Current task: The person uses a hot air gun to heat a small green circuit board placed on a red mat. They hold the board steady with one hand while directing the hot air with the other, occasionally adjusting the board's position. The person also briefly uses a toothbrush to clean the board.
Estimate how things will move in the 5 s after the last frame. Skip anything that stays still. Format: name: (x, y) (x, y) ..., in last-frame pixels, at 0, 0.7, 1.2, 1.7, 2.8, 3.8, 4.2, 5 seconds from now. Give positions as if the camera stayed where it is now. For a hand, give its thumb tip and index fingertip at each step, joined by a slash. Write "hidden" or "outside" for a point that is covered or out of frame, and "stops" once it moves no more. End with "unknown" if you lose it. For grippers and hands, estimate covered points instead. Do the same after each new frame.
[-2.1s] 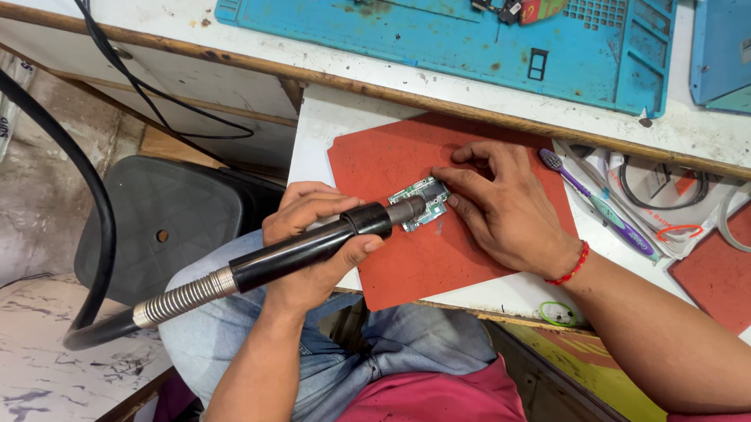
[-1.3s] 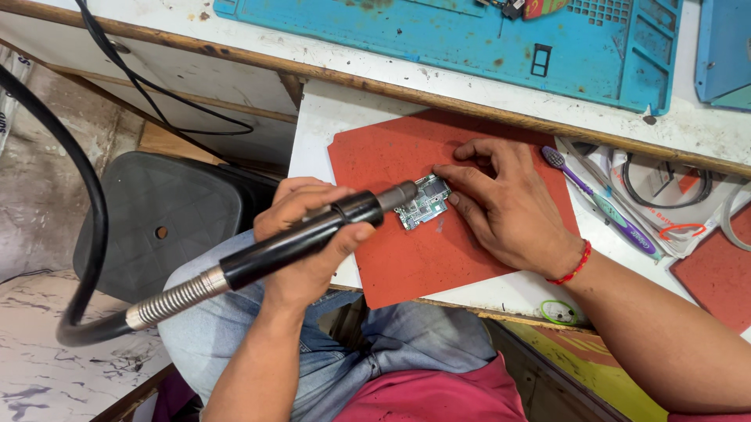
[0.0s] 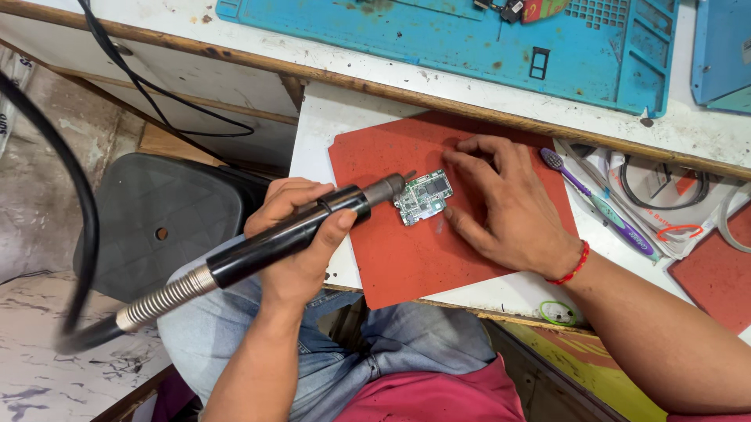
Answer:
black hot air gun: (279, 241) (293, 244) (299, 249) (298, 257) (296, 266) (276, 242) (297, 247) (298, 249)
left hand: (363, 226)/(342, 204) (378, 237)/(350, 207) (385, 246)/(359, 206) (382, 249)/(356, 209) (380, 244)/(352, 203) (368, 234)/(345, 207) (381, 244)/(352, 209) (382, 240)/(353, 203)
right hand: (449, 213)/(448, 156) (451, 204)/(440, 168) (448, 211)/(440, 178) (447, 206)/(450, 171) (451, 202)/(439, 168) stops

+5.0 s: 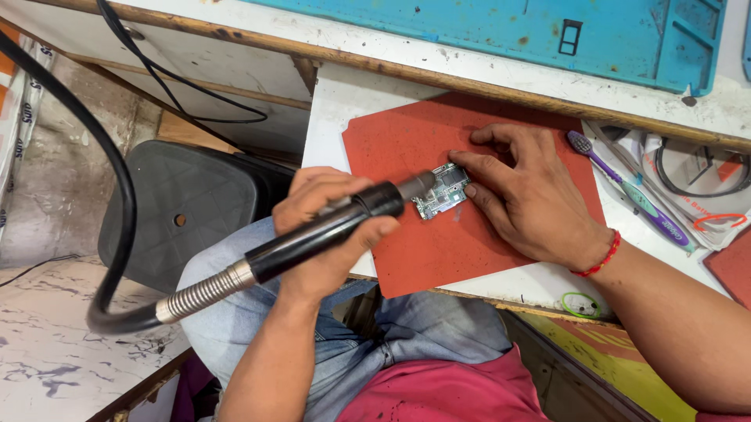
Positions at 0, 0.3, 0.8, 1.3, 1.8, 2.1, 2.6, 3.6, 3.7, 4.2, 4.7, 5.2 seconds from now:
black hot air gun: (312, 237) (305, 235) (318, 247) (314, 241) (315, 246) (321, 243) (317, 242) (319, 247) (315, 242) (316, 245) (307, 237) (295, 224)
small green circuit board: (441, 191) (442, 189) (439, 180) (442, 178) (440, 177) (439, 176) (439, 177) (438, 179) (439, 179) (438, 180) (439, 180) (445, 170)
left hand: (397, 227)/(368, 190) (394, 231)/(363, 189) (398, 240)/(369, 196) (399, 234)/(368, 193) (400, 252)/(377, 203) (407, 246)/(381, 199) (404, 244)/(376, 197) (404, 251)/(381, 203) (404, 248)/(379, 203) (402, 247)/(378, 202) (390, 227)/(363, 188) (381, 212)/(350, 181)

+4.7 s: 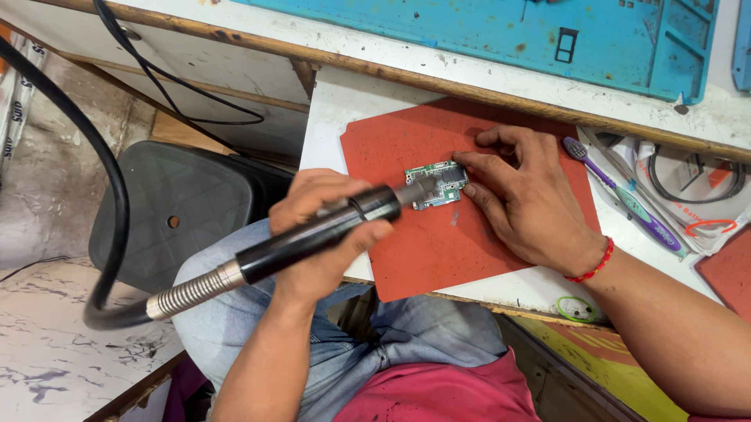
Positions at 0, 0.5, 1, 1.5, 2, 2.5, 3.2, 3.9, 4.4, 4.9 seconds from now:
black hot air gun: (306, 238) (295, 225) (288, 229) (278, 228) (275, 230) (260, 231) (279, 241) (292, 240) (300, 233) (304, 244)
left hand: (390, 229)/(363, 190) (381, 215)/(350, 183) (371, 213)/(349, 187) (348, 200)/(347, 189) (347, 206)/(341, 194) (331, 209)/(328, 185) (358, 213)/(342, 196) (371, 221)/(351, 193) (380, 219)/(357, 187) (386, 223)/(357, 193)
right hand: (471, 190)/(460, 157) (478, 181)/(470, 149) (459, 208)/(454, 155) (460, 198)/(452, 146) (461, 200)/(454, 154) (460, 196)/(456, 144) (463, 193)/(455, 149) (467, 189)/(455, 153) (461, 195)/(449, 160) (462, 197)/(451, 163)

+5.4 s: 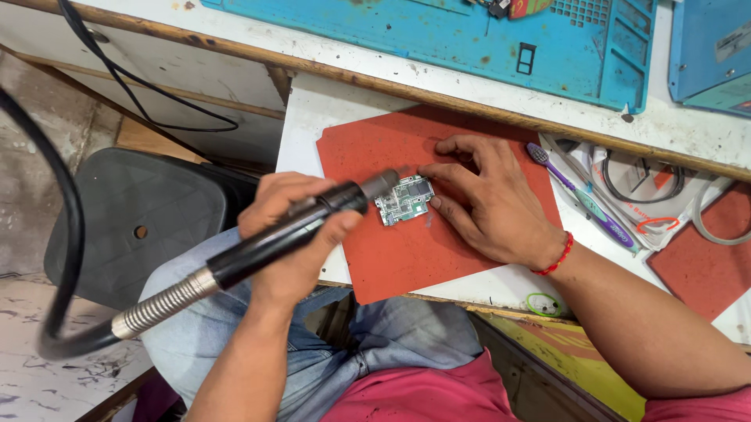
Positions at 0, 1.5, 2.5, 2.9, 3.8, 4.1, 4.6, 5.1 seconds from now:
black hot air gun: (277, 240) (266, 234) (279, 244) (268, 235) (275, 238) (265, 238) (257, 238) (267, 239)
left hand: (360, 223)/(333, 195) (350, 223)/(333, 203) (361, 238)/(340, 207) (360, 233)/(341, 203) (363, 231)/(336, 196) (355, 239)/(338, 200) (349, 239)/(333, 205) (355, 235)/(331, 205)

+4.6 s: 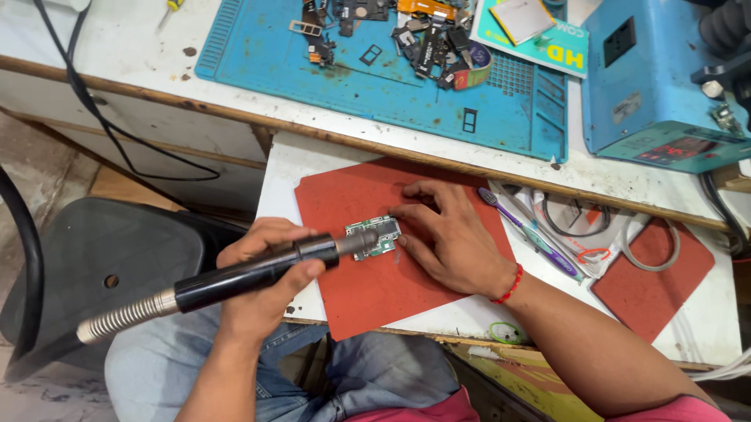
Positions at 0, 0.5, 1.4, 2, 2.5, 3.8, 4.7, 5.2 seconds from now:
black hot air gun: (244, 275) (253, 275) (259, 278) (250, 273) (241, 272) (258, 273) (267, 286) (262, 276)
left hand: (328, 272)/(313, 243) (333, 269)/(312, 243) (331, 263)/(313, 234) (326, 260)/(309, 238) (313, 254)/(294, 226) (338, 263)/(318, 243) stops
right hand: (403, 240)/(396, 213) (404, 239)/(399, 210) (400, 239)/(392, 209) (399, 241)/(393, 212) (468, 215)/(504, 150) (403, 245)/(398, 208) (403, 243)/(396, 212) (403, 242)/(395, 213)

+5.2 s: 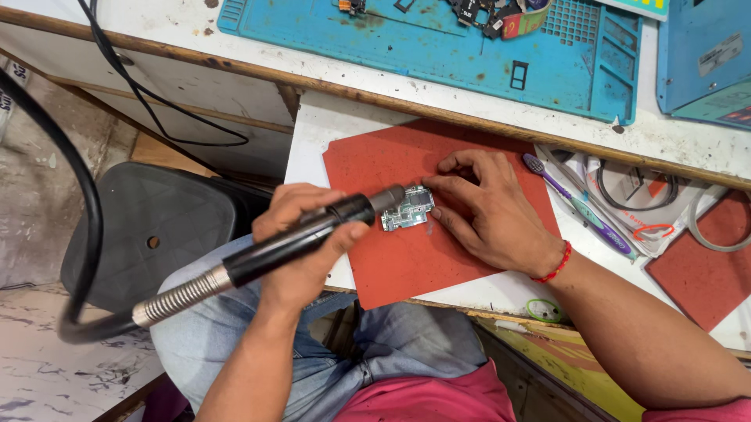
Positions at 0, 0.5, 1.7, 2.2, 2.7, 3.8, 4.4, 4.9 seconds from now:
black hot air gun: (289, 244) (280, 241) (297, 253) (266, 246) (271, 243) (292, 254) (282, 248) (291, 254)
left hand: (369, 237)/(345, 208) (364, 235)/(341, 210) (373, 243)/(353, 215) (346, 220)/(322, 194) (352, 225)/(331, 201) (369, 240)/(342, 209) (356, 232)/(334, 202) (367, 234)/(338, 202)

